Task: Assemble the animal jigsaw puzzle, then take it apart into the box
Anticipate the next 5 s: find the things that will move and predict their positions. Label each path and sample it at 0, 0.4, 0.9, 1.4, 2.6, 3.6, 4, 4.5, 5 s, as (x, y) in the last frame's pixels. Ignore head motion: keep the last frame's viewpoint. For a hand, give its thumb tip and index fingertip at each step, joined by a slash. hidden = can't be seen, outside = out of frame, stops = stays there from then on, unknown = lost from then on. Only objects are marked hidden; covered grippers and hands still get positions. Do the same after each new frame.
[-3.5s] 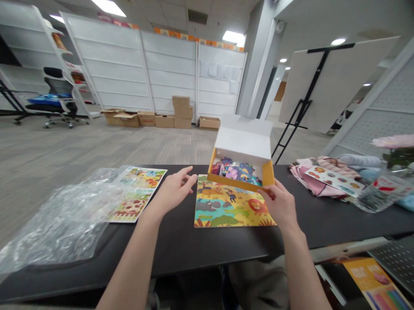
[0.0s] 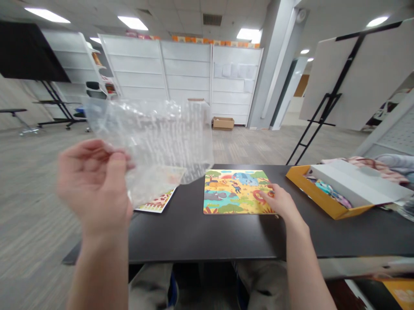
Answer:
clear plastic bag: hidden (183, 212) (180, 207) (203, 181) (165, 175) (170, 176) (167, 186) (169, 188) (165, 188)
right hand: (260, 191)/(266, 188) (256, 192)/(259, 189) (251, 193)/(251, 191) (251, 194)/(251, 194) (249, 196)/(250, 195) (249, 196)/(250, 195) (249, 197)/(250, 196) stops

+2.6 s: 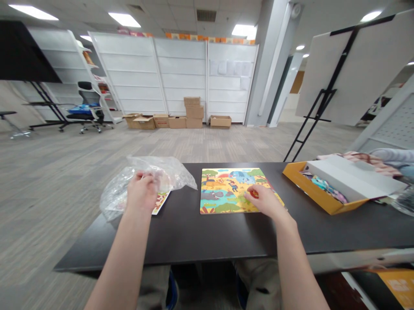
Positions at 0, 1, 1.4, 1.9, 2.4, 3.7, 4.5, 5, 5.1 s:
clear plastic bag: (158, 177) (163, 177) (162, 188) (164, 189) (160, 190) stops
left hand: (157, 176)/(143, 175) (161, 171)/(163, 169) (167, 189)/(172, 183) (179, 200)/(187, 189) (211, 210)/(208, 202) (211, 214)/(215, 202) (225, 215)/(226, 196) (225, 212)/(227, 200) (225, 207)/(227, 201)
right hand: (246, 194)/(248, 193) (246, 194)/(248, 193) (246, 195)/(247, 194) (246, 196)/(248, 194) (248, 197)/(249, 196) (236, 199)/(236, 195) (228, 212)/(226, 199) (229, 207)/(225, 201) (229, 204)/(224, 200)

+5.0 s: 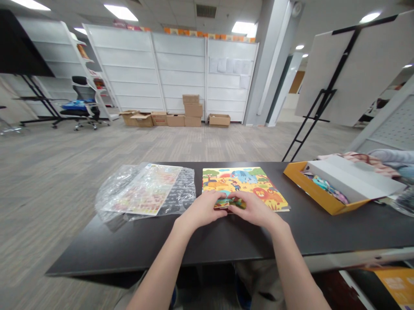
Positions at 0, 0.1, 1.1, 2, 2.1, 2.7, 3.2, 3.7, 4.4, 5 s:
teal and orange jigsaw pieces: (221, 203) (222, 203) (231, 220) (228, 212) (228, 212) (224, 212) (229, 214) stops
green and yellow jigsaw section: (237, 202) (237, 201) (243, 204) (244, 199) (242, 197) (240, 195) (238, 188) (236, 187) (237, 192) (238, 194)
left hand: (227, 213)/(229, 201) (227, 207)/(229, 201) (235, 241)/(233, 215) (236, 224)/(229, 202) (237, 224)/(230, 203) (221, 227)/(226, 197) (230, 225)/(231, 206) (230, 214)/(230, 190) (210, 202)/(219, 191) (214, 199)/(215, 188)
right hand: (230, 207)/(226, 201) (230, 204)/(226, 200) (239, 216)/(237, 199) (237, 199)/(236, 197) (238, 195)/(237, 198) (244, 194)/(242, 196) (246, 186)/(243, 187) (240, 188)/(239, 187) (249, 189)/(246, 191) (252, 192)/(249, 193)

